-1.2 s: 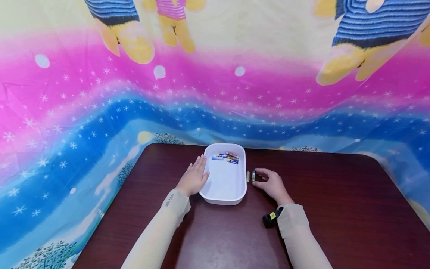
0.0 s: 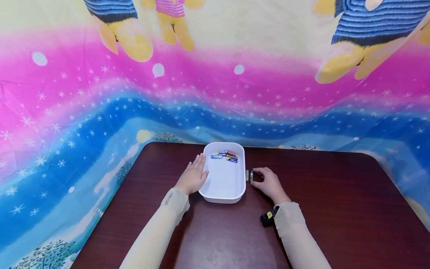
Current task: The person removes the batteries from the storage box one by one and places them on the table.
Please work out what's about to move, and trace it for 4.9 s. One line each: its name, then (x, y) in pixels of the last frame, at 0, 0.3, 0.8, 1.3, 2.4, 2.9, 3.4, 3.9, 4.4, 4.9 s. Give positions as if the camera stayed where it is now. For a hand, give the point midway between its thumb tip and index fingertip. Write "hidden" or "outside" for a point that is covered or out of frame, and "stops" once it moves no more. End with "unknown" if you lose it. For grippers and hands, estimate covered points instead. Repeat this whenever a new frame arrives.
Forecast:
right hand: (255, 176) (254, 177) (254, 177) (255, 177) (257, 172) (256, 168) (254, 164) (251, 159) (246, 152) (240, 149)

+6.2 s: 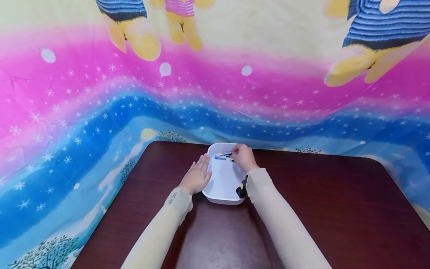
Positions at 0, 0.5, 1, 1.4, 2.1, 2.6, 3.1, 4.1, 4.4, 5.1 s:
blue and yellow battery: (232, 160) hidden hidden hidden (225, 168) (222, 169) (223, 170) (224, 167) (225, 166) (226, 164)
right hand: (234, 154) (234, 157) (234, 162) (233, 162) (227, 168) (224, 171) (224, 172) (225, 171) (225, 170) (227, 166)

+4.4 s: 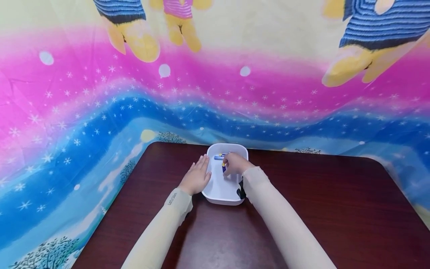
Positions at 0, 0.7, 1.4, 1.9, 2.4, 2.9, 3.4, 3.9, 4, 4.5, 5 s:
blue and yellow battery: (224, 167) (225, 164) (228, 165) (234, 165) (242, 165) (249, 166) (256, 169) (259, 172) (260, 173) (262, 175) (262, 177)
right hand: (225, 170) (226, 167) (229, 166) (235, 166) (244, 166) (251, 168) (258, 169) (261, 172) (262, 173) (264, 176) (264, 177)

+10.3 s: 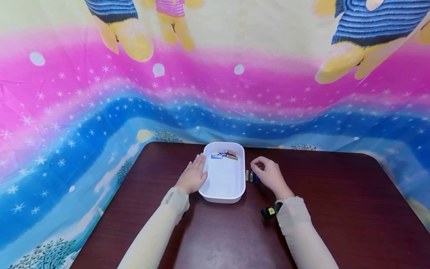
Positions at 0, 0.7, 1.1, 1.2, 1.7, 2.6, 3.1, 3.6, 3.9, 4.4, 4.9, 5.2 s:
right hand: (254, 165) (243, 156) (239, 152) (237, 151) (232, 147) (229, 151) (226, 159) (227, 161) stops

